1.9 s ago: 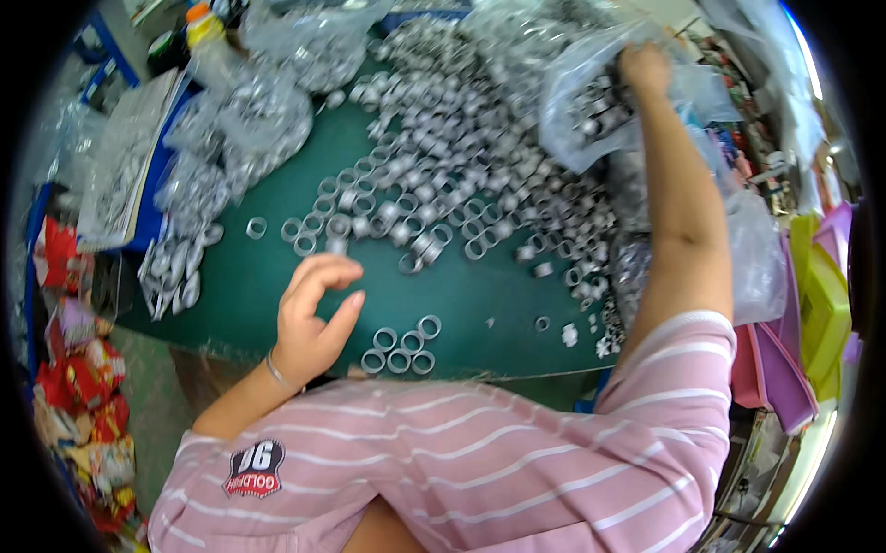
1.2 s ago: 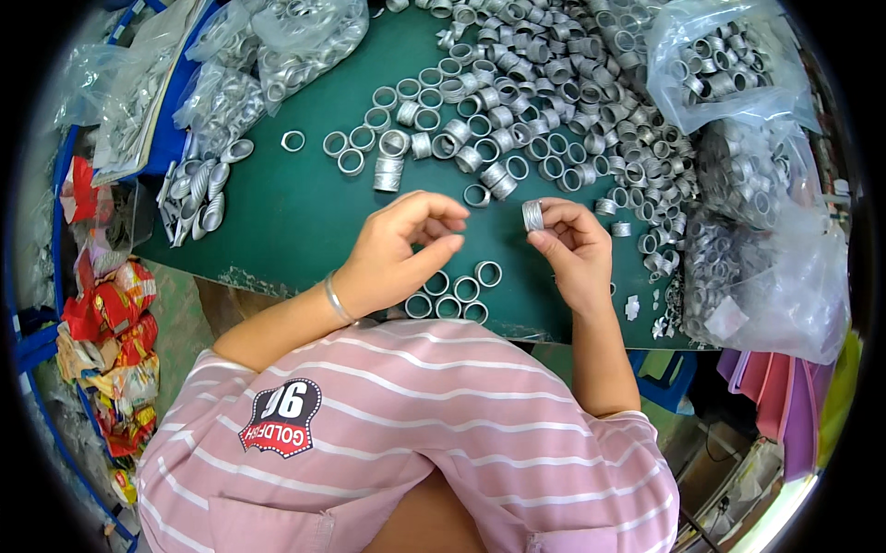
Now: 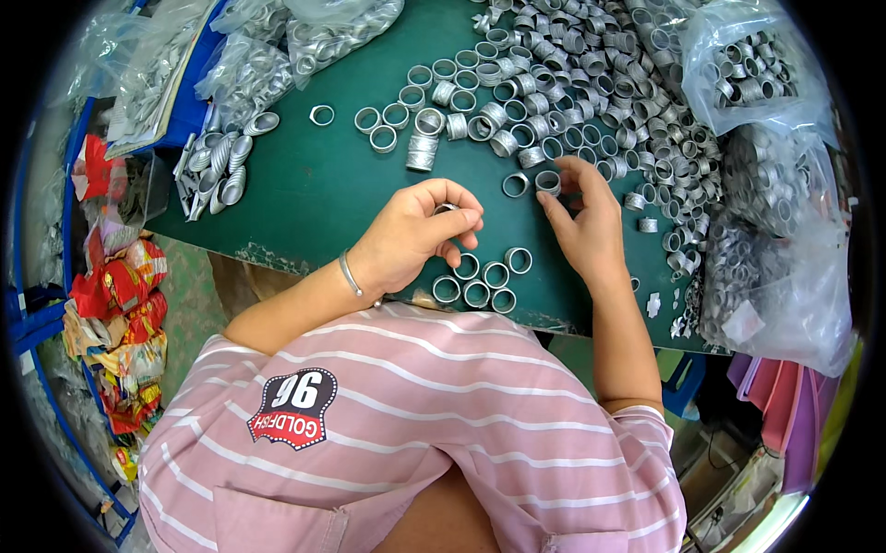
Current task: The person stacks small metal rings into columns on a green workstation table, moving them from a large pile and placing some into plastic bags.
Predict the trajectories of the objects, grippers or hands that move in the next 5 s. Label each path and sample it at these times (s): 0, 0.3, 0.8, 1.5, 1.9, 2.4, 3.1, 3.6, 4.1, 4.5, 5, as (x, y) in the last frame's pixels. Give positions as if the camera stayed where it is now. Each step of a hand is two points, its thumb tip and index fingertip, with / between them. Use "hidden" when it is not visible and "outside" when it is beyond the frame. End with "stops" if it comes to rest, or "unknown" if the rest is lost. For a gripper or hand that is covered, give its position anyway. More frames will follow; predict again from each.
silver metal ring: (446, 213) (464, 219) (455, 217) (433, 236) hidden hidden hidden hidden (437, 232) (427, 227) (437, 212)
silver metal ring: (548, 182) (520, 219) (515, 215) (453, 214) (455, 222) (460, 210) (466, 191) (458, 196) (455, 225) hidden hidden
silver metal ring: (515, 185) (515, 185) (515, 185) (521, 195) (492, 223) outside hidden hidden hidden hidden hidden
silver metal ring: (532, 156) (532, 156) (532, 156) (532, 156) (532, 156) (539, 174) (518, 193) (509, 211) (474, 216) (455, 212) (455, 210)
silver metal ring: (504, 142) (504, 142) (504, 142) (504, 142) (504, 142) (504, 142) (504, 142) (504, 142) (504, 142) (508, 158) (491, 198)
left hand: (472, 212)/(478, 212) (497, 225)/(503, 220) (492, 232)/(490, 220) (464, 208)/(478, 197) (491, 239)/(488, 229) outside (506, 202)/(507, 191) (497, 204)/(500, 203) (473, 191)/(488, 194) (464, 189)/(472, 189) (483, 219)/(480, 201)
right hand: (544, 195)/(557, 175) (523, 242)/(528, 228) (513, 243)/(536, 204) (532, 194)/(533, 187) (517, 224)/(508, 206) (553, 177)/(553, 162) (541, 192)/(545, 170) (536, 190)/(509, 195) (499, 222)/(500, 215) (516, 167)/(516, 150) (494, 214)/(503, 182)

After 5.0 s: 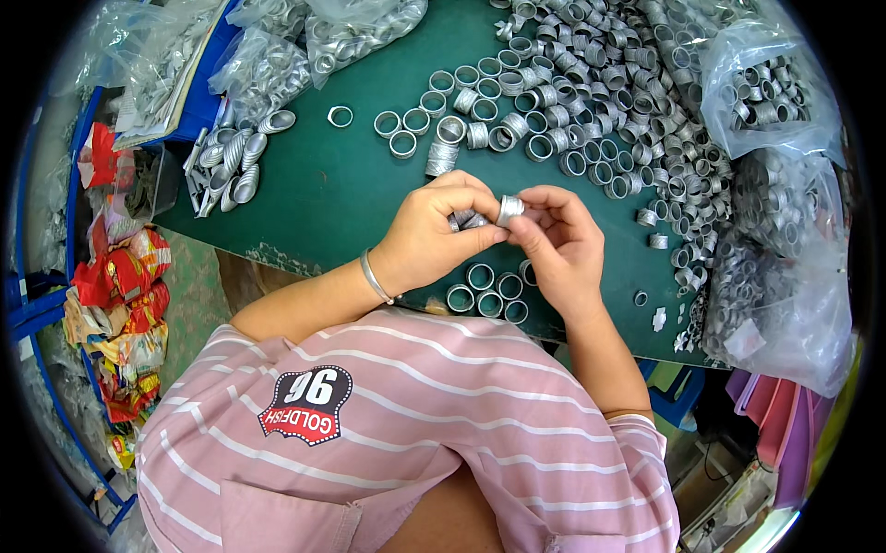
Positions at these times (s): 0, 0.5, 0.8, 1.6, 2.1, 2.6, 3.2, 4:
silver metal ring: (454, 221) (455, 209) (605, 205) hidden hidden hidden hidden hidden
silver metal ring: (473, 221) (468, 195) hidden hidden hidden hidden hidden hidden
silver metal ring: (509, 210) (521, 214) (601, 184) hidden hidden hidden hidden hidden
silver metal ring: hidden hidden hidden (573, 164) (549, 209) (513, 209) (437, 259) hidden
left hand: (500, 230)/(497, 212) (499, 205)/(492, 181) (513, 216)/(525, 180) (438, 174)/(442, 122) (471, 180)/(480, 140) (499, 231)/(500, 214) (441, 312)/(457, 244) (465, 290)/(475, 263)
right hand: (511, 226)/(520, 194) (558, 199)/(523, 185) (629, 164)/(611, 163) (588, 183)/(593, 168) (550, 227)/(566, 204) (519, 231)/(527, 191) (513, 313)/(527, 249) (493, 279)/(506, 251)

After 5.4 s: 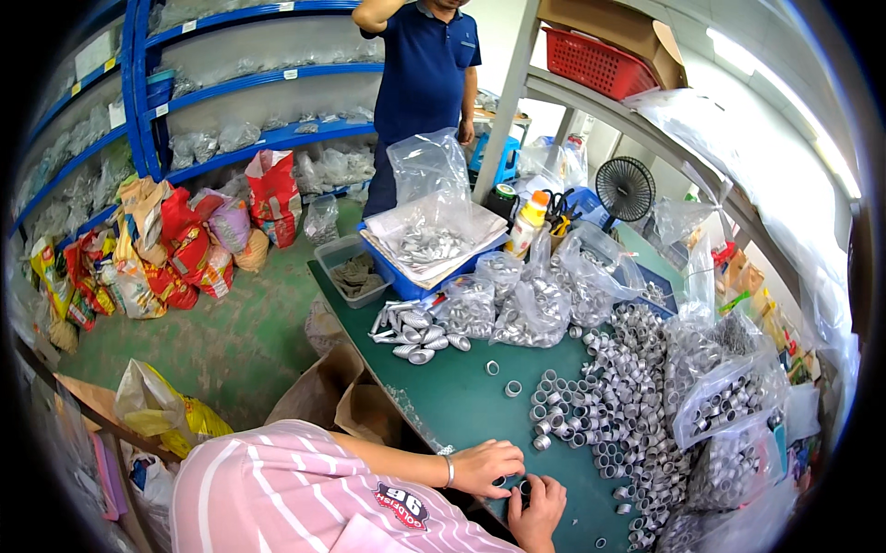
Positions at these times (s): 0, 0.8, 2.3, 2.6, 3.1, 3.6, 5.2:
right hand: (518, 491)/(533, 478) (518, 488)/(533, 476) (515, 492)/(532, 479) (517, 493)/(533, 479) (514, 493)/(530, 479) (515, 493)/(531, 480) (557, 491)/(551, 486)

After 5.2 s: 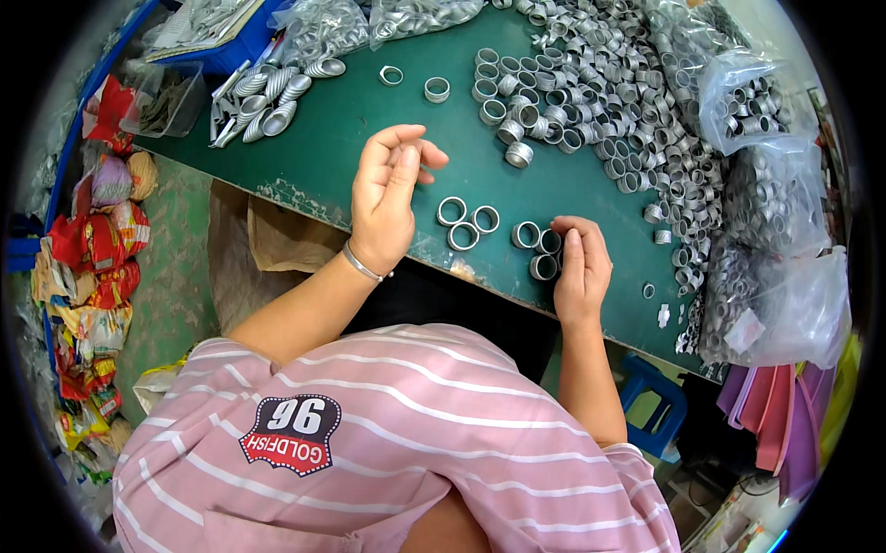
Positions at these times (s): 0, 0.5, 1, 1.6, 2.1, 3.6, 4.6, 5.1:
silver metal ring: hidden hidden hidden (565, 160) (507, 89) hidden hidden hidden
silver metal ring: hidden hidden hidden hidden hidden (529, 27) (497, 36) (497, 36)
left hand: (408, 151)/(422, 131) (421, 159)/(429, 136) (424, 161)/(430, 137) unknown
right hand: (573, 231)/(560, 224) (516, 173)/(529, 167) (539, 125)/(537, 106) (574, 165)/(576, 153) (520, 117)/(508, 109) (524, 22)/(538, 28) outside (552, 103)/(560, 75)

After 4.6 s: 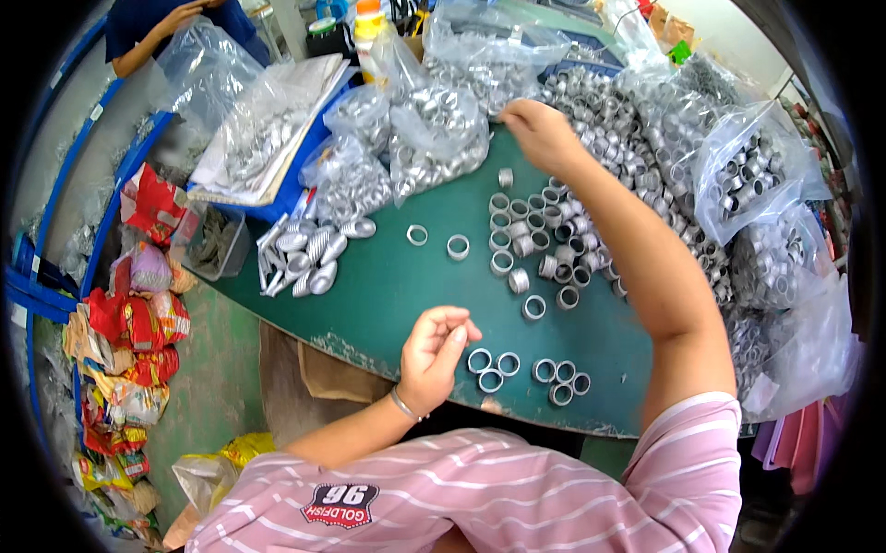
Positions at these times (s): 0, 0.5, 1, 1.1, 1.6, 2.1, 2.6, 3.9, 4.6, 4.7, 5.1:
silver metal ring: hidden hidden hidden hidden hidden hidden (551, 166) (550, 192) hidden hidden hidden
left hand: (463, 333)/(465, 314) (460, 331)/(463, 314) (459, 325)/(463, 310) (459, 327)/(463, 314) (466, 331)/(468, 321) (471, 334)/(474, 325) (477, 339)/(480, 329) (476, 347)/(478, 338) (474, 345)/(478, 338) (473, 344)/(476, 337) (453, 347)/(457, 339)
right hand: (506, 121)/(506, 117) (561, 233)/(566, 202) (567, 230)/(568, 204) (572, 228)/(571, 205) (572, 227)/(573, 219) (572, 229)/(570, 225) (552, 164)/(546, 158) (556, 190)/(543, 180) (551, 248)/(545, 233) (550, 240)/(544, 222) (555, 221)/(563, 194)

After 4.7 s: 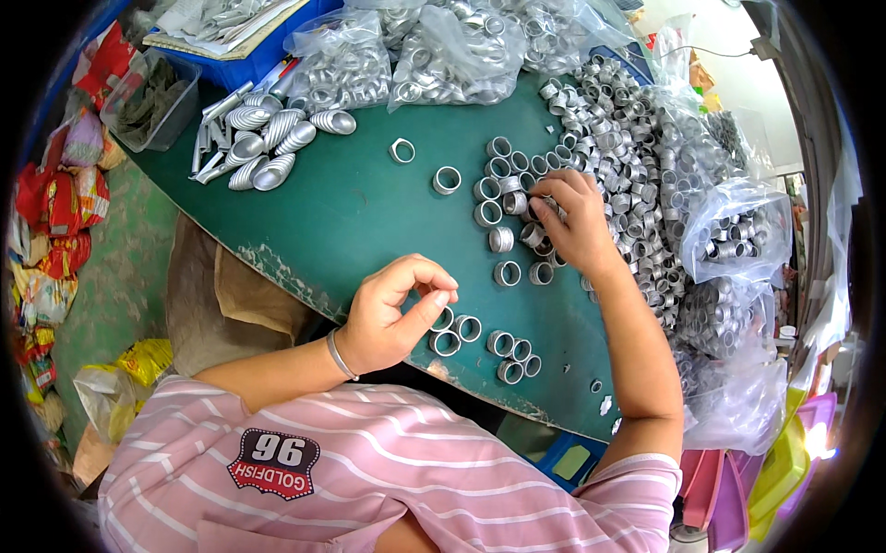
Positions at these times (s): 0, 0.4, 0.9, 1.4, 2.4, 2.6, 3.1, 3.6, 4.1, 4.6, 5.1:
right hand: (540, 207)/(541, 186) (547, 188)/(562, 165) (542, 182)/(555, 163) (542, 182)/(556, 166) (544, 183)/(558, 165) (547, 184)/(561, 167) (548, 183)/(561, 165) (428, 196)/(396, 144) (606, 162)/(602, 155) (580, 139)/(577, 134) (571, 150)/(581, 154)

